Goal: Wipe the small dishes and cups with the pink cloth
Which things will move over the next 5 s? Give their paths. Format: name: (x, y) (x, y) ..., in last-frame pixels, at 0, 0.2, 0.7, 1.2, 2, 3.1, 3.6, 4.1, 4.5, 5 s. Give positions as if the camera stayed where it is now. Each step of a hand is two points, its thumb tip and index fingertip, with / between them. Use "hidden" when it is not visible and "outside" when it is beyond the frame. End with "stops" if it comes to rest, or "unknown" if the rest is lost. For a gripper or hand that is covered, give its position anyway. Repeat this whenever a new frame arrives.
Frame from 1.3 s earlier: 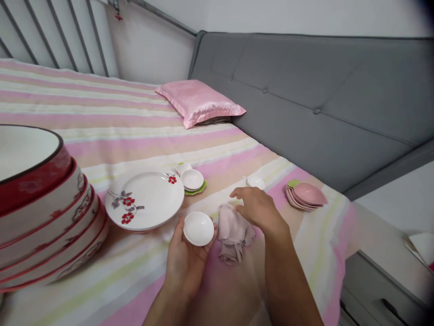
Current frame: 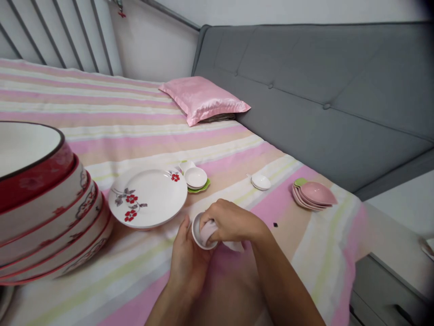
small round white dish: (201, 233) (200, 236) (200, 230) (198, 234) (199, 230) (199, 230) (201, 228) (201, 220) (201, 221) (205, 224)
pale pink cloth: (216, 235) (218, 238) (220, 240) (226, 250) (224, 244) (250, 169) (210, 208) (213, 210) (220, 225) (211, 212)
left hand: (194, 216)/(208, 213) (196, 216)/(205, 213) (195, 217)/(204, 212) (196, 217)/(203, 215) (194, 216)/(204, 210) (191, 218)/(199, 213) (190, 214)/(201, 207) (195, 214)/(203, 204) stops
right hand: (211, 238)/(202, 235) (202, 234)/(197, 227) (209, 219)/(204, 210) (203, 238)/(198, 225) (213, 218)/(208, 210) (249, 166)/(248, 168) (211, 214)/(200, 209) (208, 219)/(206, 222) (211, 224)/(203, 215) (206, 211)/(198, 204)

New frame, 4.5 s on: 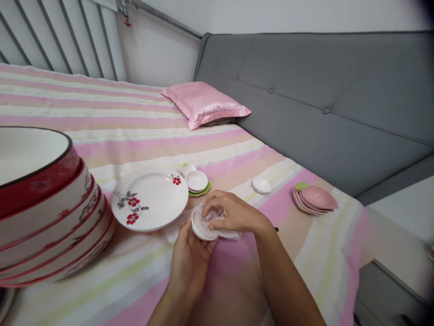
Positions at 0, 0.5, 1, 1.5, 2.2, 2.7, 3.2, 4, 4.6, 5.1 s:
pale pink cloth: (221, 228) (212, 215) (213, 219) (223, 233) (224, 236) (215, 225) (220, 231) (216, 234) (224, 239) (218, 239)
right hand: (212, 228)/(204, 218) (207, 215)/(199, 208) (210, 224)/(204, 218) (223, 230)/(211, 231) (215, 230)/(204, 227) (212, 214)/(202, 211) (220, 222)/(207, 219) (202, 224)/(194, 221) (214, 229)/(209, 228) (200, 225)/(193, 225)

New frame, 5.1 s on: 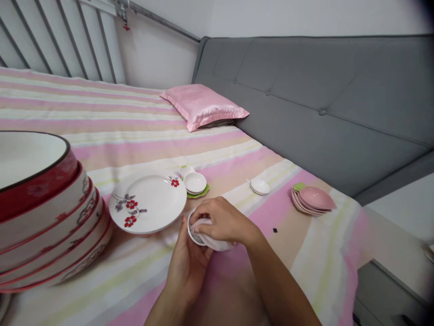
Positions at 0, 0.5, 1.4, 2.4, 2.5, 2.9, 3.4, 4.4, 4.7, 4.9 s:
small round white dish: (198, 230) (203, 230) (202, 241) (207, 229) (206, 230) (205, 232) (203, 226) (203, 230) (197, 226) (197, 225)
pale pink cloth: (216, 241) (221, 240) (209, 231) (222, 227) (220, 227) (217, 231) (221, 236) (218, 235) (215, 235) (217, 238)
left hand: (192, 217)/(202, 212) (197, 217)/(206, 212) (199, 222)/(204, 218) (214, 227)/(208, 212) (215, 232)/(207, 214) (213, 234)/(209, 218) (213, 231)/(202, 215) (214, 226)/(216, 237) (211, 224)/(215, 229) (209, 224)/(212, 219)
right hand: (198, 227)/(191, 227) (212, 219)/(207, 219) (198, 224)/(188, 218) (216, 211)/(219, 212) (216, 212)/(218, 214) (212, 217)/(208, 220) (213, 216)/(219, 219) (215, 216)/(214, 219) (212, 214)/(213, 216) (213, 216)/(219, 225)

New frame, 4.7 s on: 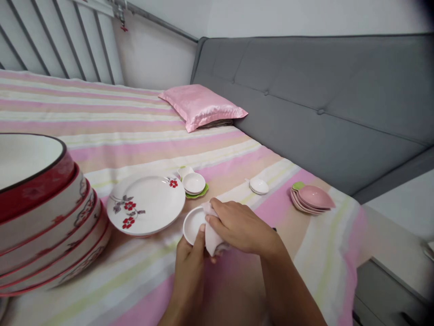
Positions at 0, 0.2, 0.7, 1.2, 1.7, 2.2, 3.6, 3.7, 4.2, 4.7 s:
small round white dish: (196, 226) (195, 226) (197, 224) (208, 231) (213, 241) (220, 235) (218, 234) (219, 234) (207, 225) (202, 220)
pale pink cloth: (214, 235) (215, 239) (231, 244) (223, 208) (215, 213) (206, 218) (229, 227) (229, 225) (229, 225) (228, 229)
left hand: (210, 225)/(213, 229) (207, 224)/(210, 219) (207, 222)/(212, 232) (209, 231)/(210, 225) (218, 234)/(219, 239) (220, 230)/(216, 235) (234, 248)/(220, 211) (236, 251)/(221, 210) (209, 231)/(198, 205) (201, 222)/(198, 204)
right hand: (211, 215)/(212, 217) (211, 217)/(218, 225) (225, 227)/(233, 235) (221, 205)/(209, 201) (204, 225)/(187, 225) (206, 211)/(198, 226) (209, 217)/(200, 219) (210, 213)/(202, 217) (213, 209)/(202, 213) (223, 221)/(215, 216)

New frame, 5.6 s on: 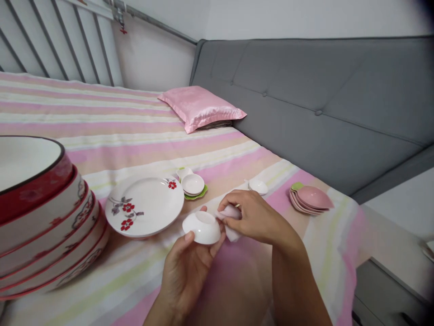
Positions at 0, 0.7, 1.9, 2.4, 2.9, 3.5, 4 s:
small round white dish: (201, 227) (205, 236) (217, 232) (211, 228) (225, 237) (206, 226) (203, 221)
pale pink cloth: (231, 221) (227, 229) (231, 227) (233, 241) (236, 228) (232, 228) (233, 238)
left hand: (193, 227)/(201, 206) (198, 228)/(205, 209) (228, 245)/(208, 215) (224, 241)/(205, 212) (235, 258)/(219, 213) (204, 231)/(200, 206) (198, 224)/(197, 204)
right hand: (228, 217)/(221, 215) (220, 223)/(208, 221) (224, 215)/(208, 215) (222, 227)/(206, 233) (226, 211)/(210, 215) (224, 213)/(212, 216) (229, 221)/(224, 218)

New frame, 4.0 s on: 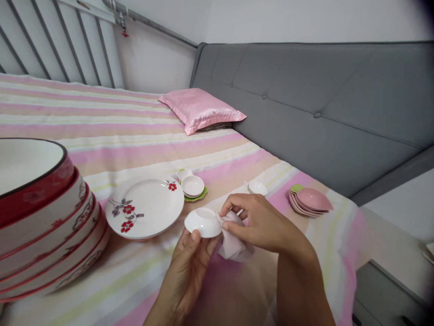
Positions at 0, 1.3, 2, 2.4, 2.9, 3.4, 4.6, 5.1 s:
small round white dish: (203, 223) (206, 226) (217, 232) (203, 225) (196, 228) (206, 242) (206, 238) (210, 231)
pale pink cloth: (233, 240) (232, 247) (236, 247) (232, 251) (236, 248) (235, 237) (232, 246) (235, 253)
left hand: (198, 226)/(198, 206) (219, 236)/(200, 213) (229, 248)/(208, 214) (210, 231)/(201, 210) (179, 221)/(194, 207) (193, 233)/(209, 217) (198, 230)/(206, 212) (214, 234)/(211, 212)
right hand: (228, 223)/(224, 220) (226, 236)/(216, 236) (223, 227)/(211, 228) (220, 238)/(206, 240) (227, 232)/(216, 234) (225, 217)/(214, 217) (220, 228)/(209, 230) (226, 231)/(215, 231)

